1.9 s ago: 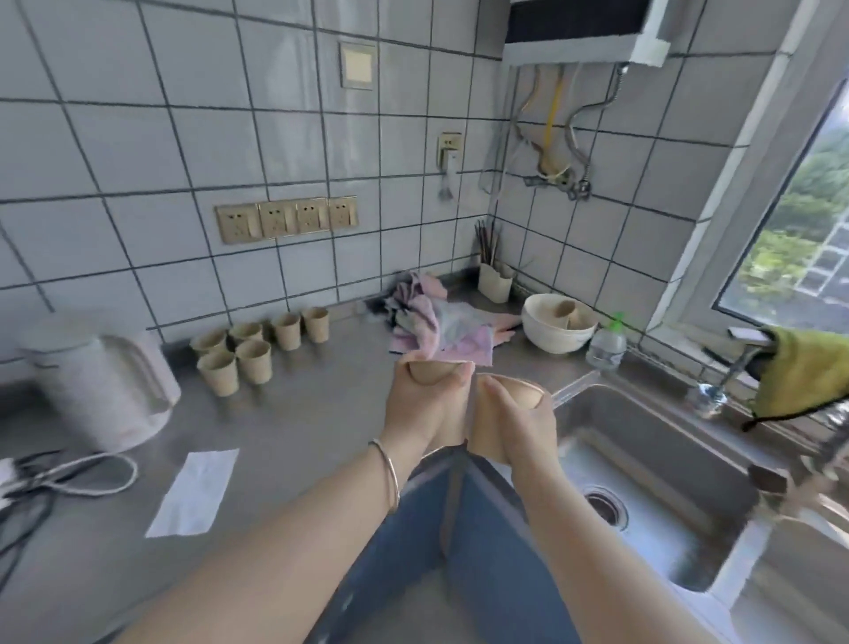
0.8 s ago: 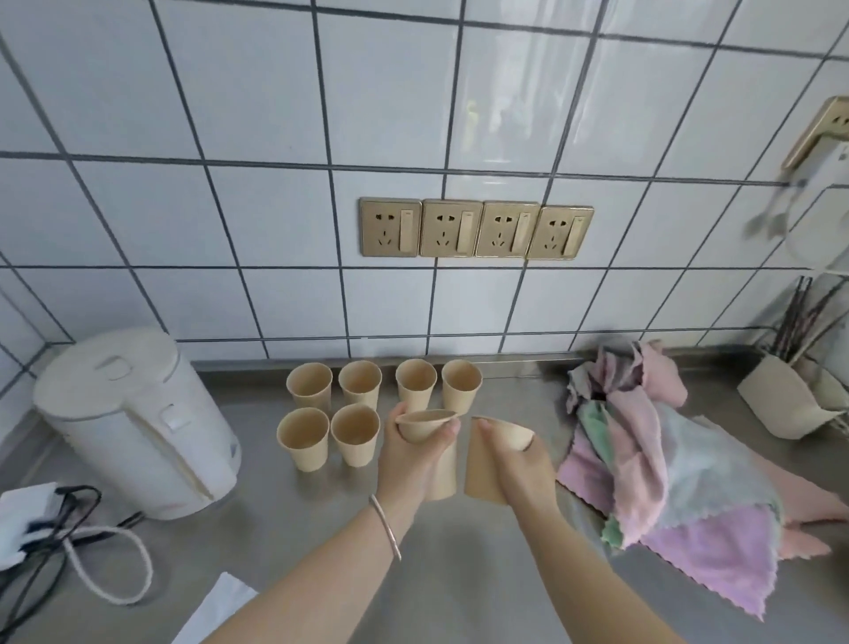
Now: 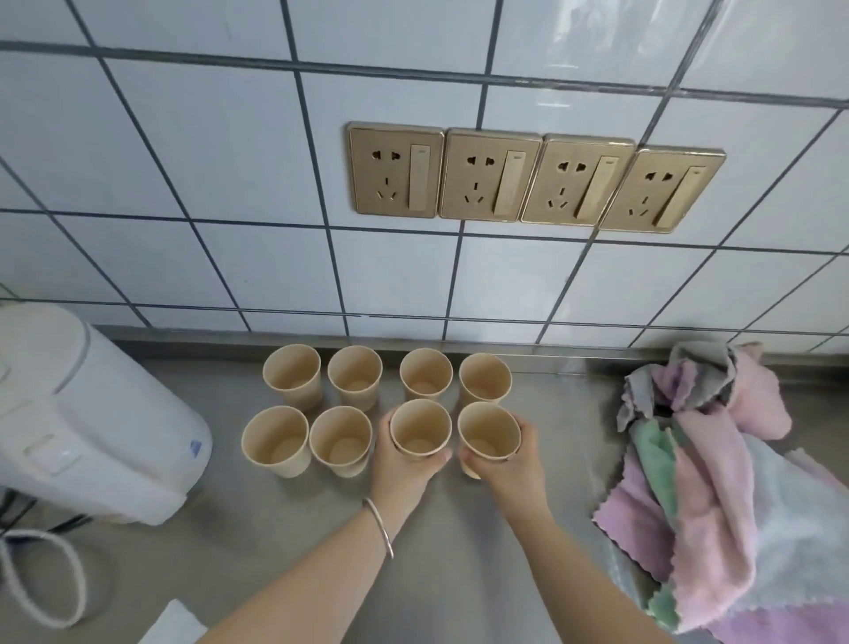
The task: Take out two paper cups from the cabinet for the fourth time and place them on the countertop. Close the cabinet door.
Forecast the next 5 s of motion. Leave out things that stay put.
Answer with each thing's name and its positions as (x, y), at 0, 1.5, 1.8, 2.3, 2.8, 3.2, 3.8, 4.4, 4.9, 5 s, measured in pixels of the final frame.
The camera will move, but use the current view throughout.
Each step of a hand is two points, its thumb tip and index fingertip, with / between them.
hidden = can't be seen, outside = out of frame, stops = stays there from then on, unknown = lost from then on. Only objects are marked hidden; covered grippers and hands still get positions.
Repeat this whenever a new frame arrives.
left hand: (452, 456)/(412, 410) (490, 511)/(462, 475) (588, 618)/(572, 560) unknown
right hand: (461, 455)/(496, 422) (517, 526)/(574, 491) outside unknown

